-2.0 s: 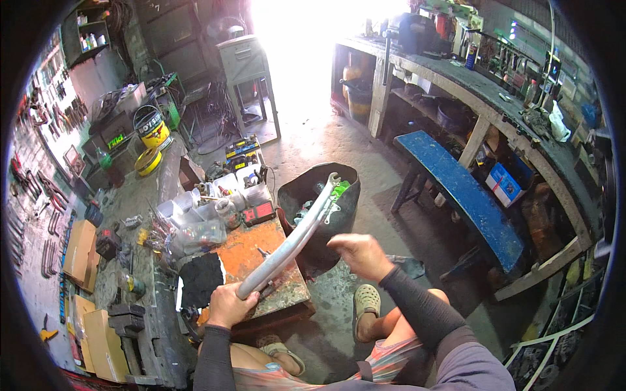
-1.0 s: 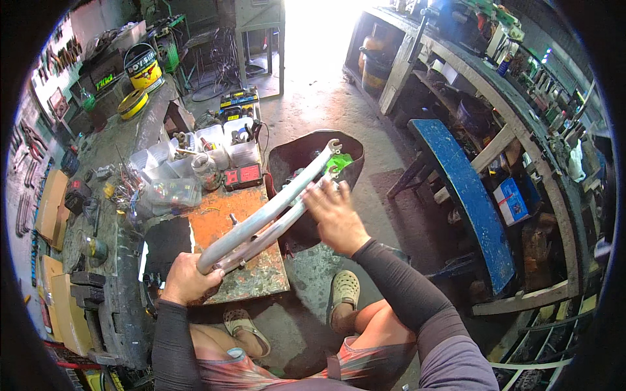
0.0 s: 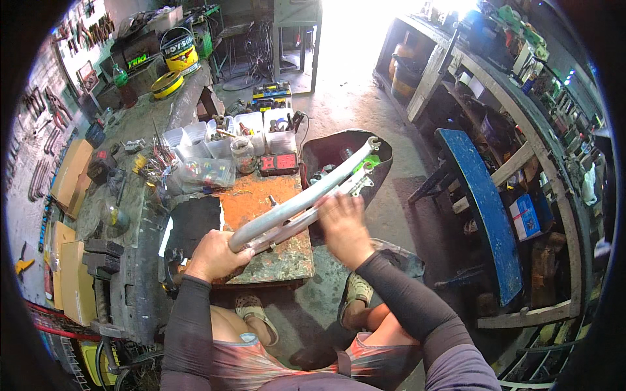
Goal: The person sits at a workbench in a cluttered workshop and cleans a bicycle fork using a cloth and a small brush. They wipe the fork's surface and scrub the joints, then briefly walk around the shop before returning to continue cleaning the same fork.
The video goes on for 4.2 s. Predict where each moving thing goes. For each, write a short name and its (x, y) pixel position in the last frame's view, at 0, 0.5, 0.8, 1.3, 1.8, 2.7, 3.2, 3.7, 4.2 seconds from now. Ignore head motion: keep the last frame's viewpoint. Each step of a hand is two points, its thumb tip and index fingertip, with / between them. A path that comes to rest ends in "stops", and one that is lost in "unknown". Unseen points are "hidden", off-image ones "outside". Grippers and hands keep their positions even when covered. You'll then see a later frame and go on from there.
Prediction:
right hand: (328, 228)/(318, 203) (314, 244)/(303, 226) (343, 223)/(329, 200) (360, 203)/(351, 174) (356, 209)/(344, 178) (359, 209)/(352, 182) (368, 203)/(360, 192) (370, 200)/(363, 187) (374, 198)/(366, 186)

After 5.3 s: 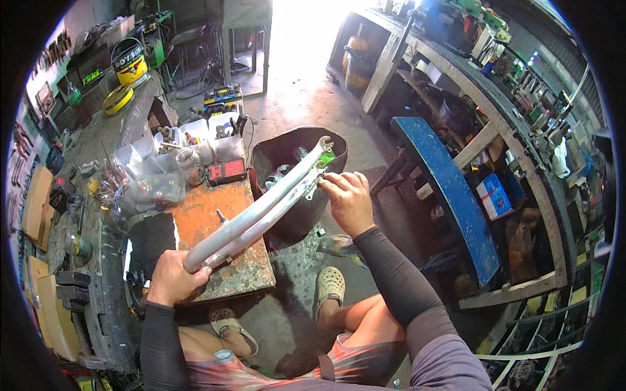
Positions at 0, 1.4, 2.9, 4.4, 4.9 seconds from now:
right hand: (327, 197)/(319, 185) (328, 200)/(319, 187) (333, 200)/(325, 188) (313, 206)/(305, 198) (312, 201)/(303, 194)

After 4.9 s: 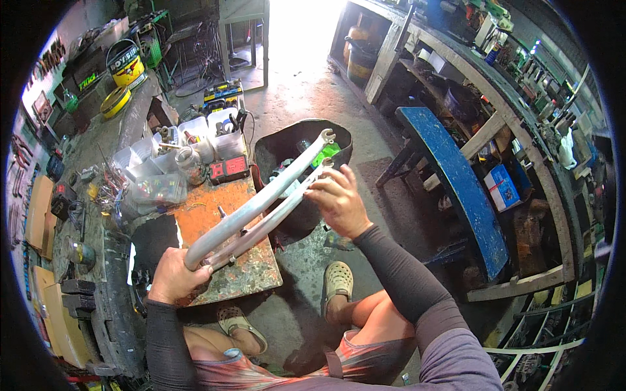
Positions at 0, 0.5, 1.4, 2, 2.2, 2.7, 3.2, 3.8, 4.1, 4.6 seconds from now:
silver bicycle fork: (256, 212) (258, 212) (255, 210) (257, 216) (260, 214) (251, 211) (244, 206) (257, 227) (247, 228) (255, 223)
left hand: (208, 269)/(202, 258) (210, 272)/(205, 262) (205, 271)/(201, 259) (210, 271)/(207, 260) (213, 269)/(209, 257) (210, 268)/(204, 257) (203, 257)/(191, 250) (203, 243)/(195, 236) (205, 237)/(197, 227) (208, 237)/(200, 228)
right hand: (318, 196)/(309, 189) (318, 204)/(306, 197) (307, 200)/(297, 196) (272, 256)/(262, 248) (314, 202)/(304, 194) (297, 211)/(289, 205) (338, 164)/(337, 154) (331, 182)/(325, 171) (279, 220)/(293, 187) (286, 207)/(322, 174)

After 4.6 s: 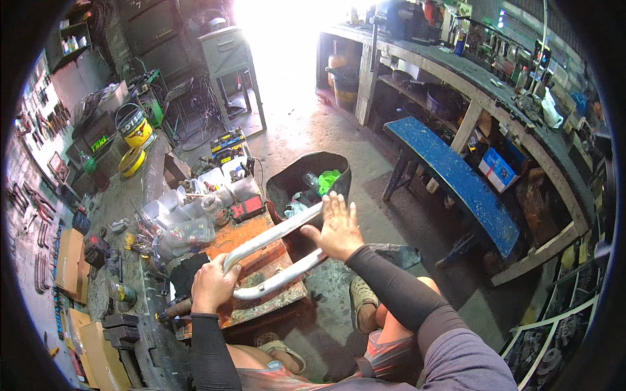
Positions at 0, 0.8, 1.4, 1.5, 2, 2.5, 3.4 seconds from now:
silver bicycle fork: (275, 250) (266, 261) (261, 262) (265, 260) (269, 257) (267, 258) (278, 249)
left hand: (237, 267)/(229, 262) (235, 269)/(229, 262) (239, 267)/(233, 262) (242, 266)/(236, 262) (248, 277)/(231, 255) (239, 276)/(219, 246) (245, 286)/(230, 260)
right hand: (299, 233)/(323, 199) (266, 276)/(275, 231) (265, 271)/(275, 226) (266, 264)/(281, 221) (243, 285)/(251, 245) (235, 298)/(233, 258) (245, 288)/(247, 246)

